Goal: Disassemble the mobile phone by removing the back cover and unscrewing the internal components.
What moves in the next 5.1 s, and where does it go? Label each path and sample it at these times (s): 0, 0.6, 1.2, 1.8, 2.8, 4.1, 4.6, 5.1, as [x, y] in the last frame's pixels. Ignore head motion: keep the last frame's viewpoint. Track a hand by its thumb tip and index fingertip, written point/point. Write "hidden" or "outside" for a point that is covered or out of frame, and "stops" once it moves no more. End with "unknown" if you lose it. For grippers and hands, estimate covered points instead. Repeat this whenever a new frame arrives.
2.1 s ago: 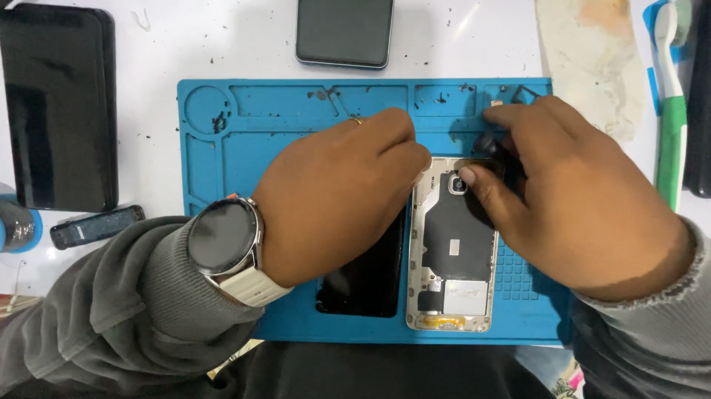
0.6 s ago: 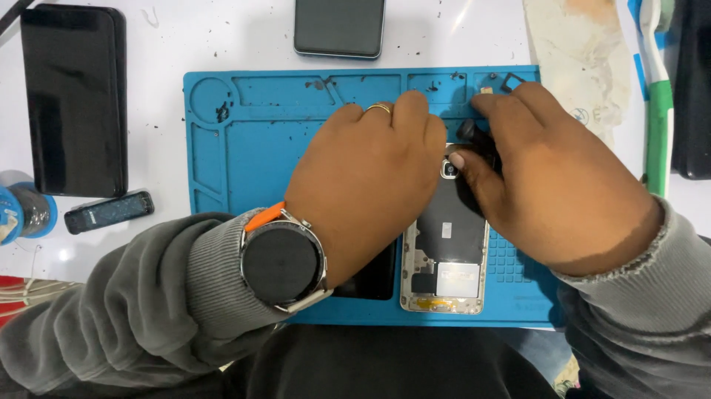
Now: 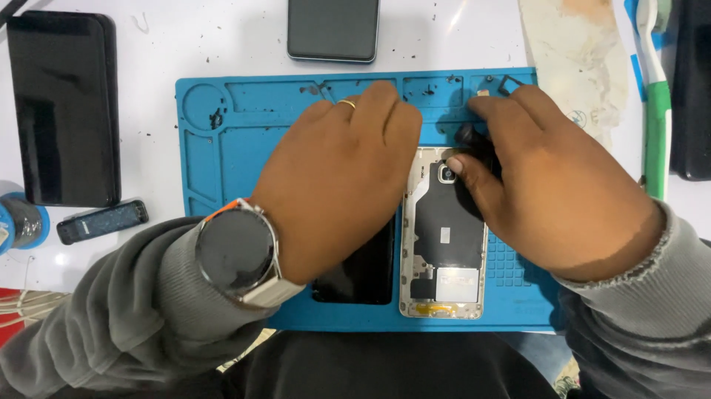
black and yellow precision screwdriver: [479, 147] [477, 148] [475, 141] [505, 131] [545, 176] [535, 129] [510, 133] [504, 137]
left hand: [370, 144]/[387, 155] [384, 161]/[396, 176] [406, 145]/[404, 152] [369, 163]/[381, 182] [374, 216]/[403, 208] [385, 154]/[389, 185] [426, 144]/[415, 192] [426, 146]/[409, 172]
right hand: [458, 164]/[474, 101] [457, 163]/[476, 98] [456, 157]/[473, 94] [466, 148]/[484, 103] [515, 192]/[505, 145] [517, 151]/[514, 85] [485, 161]/[497, 102] [485, 166]/[497, 101]

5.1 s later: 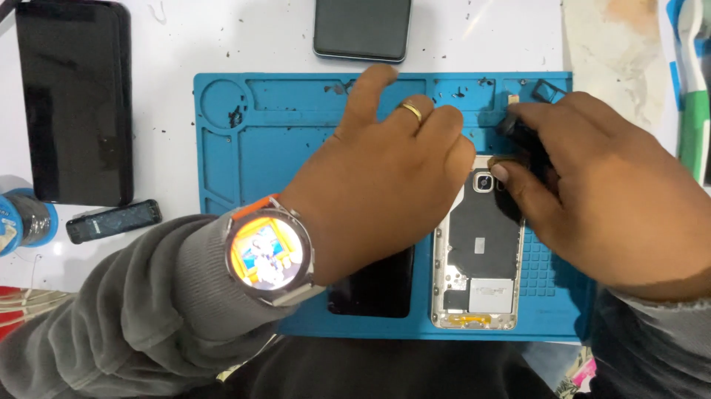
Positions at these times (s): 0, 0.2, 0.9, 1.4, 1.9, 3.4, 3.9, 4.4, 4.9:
black and yellow precision screwdriver: [527, 142] [524, 138] [521, 126] [527, 130] [709, 82] [535, 240] [527, 226] [554, 218] [542, 213]
left hand: [447, 151]/[428, 177] [441, 144]/[430, 166] [414, 119]/[423, 160] [396, 166]/[408, 181] [413, 229]/[437, 200] [408, 223]/[417, 220] [393, 231]/[435, 202] [392, 229]/[429, 211] [389, 240]/[434, 209]
right hand: [505, 172]/[521, 104] [499, 169]/[520, 103] [500, 161]/[513, 97] [509, 169]/[518, 96] [674, 121]/[661, 94] [524, 275]/[583, 231] [503, 246]/[553, 251] [536, 272]/[518, 186] [538, 221]/[539, 196]

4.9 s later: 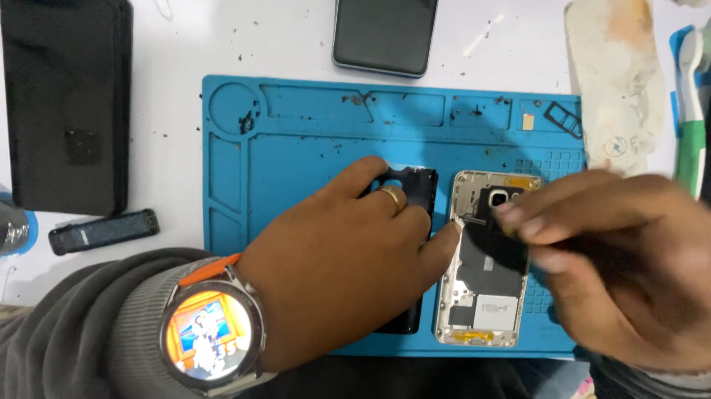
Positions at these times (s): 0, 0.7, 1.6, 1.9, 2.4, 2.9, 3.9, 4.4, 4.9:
black and yellow precision screwdriver: [555, 242] [598, 249] [483, 217] [464, 217] [448, 206] [462, 211] [465, 214] [515, 165] [466, 178]
left hand: [397, 259]/[443, 229] [389, 266]/[445, 228] [399, 251]/[397, 266] [389, 280]/[369, 239] [392, 236]/[399, 224] [388, 219]/[397, 229] [384, 213]/[388, 228] [372, 219]/[386, 228] [380, 212]/[385, 231]
right hand: [551, 249]/[553, 225] [587, 267]/[555, 227] [470, 237]/[508, 142] [476, 231]/[494, 149] [478, 220]/[463, 157] [477, 242]/[486, 148] [467, 237]/[506, 126] [488, 198]/[574, 63] [477, 204]/[478, 99]

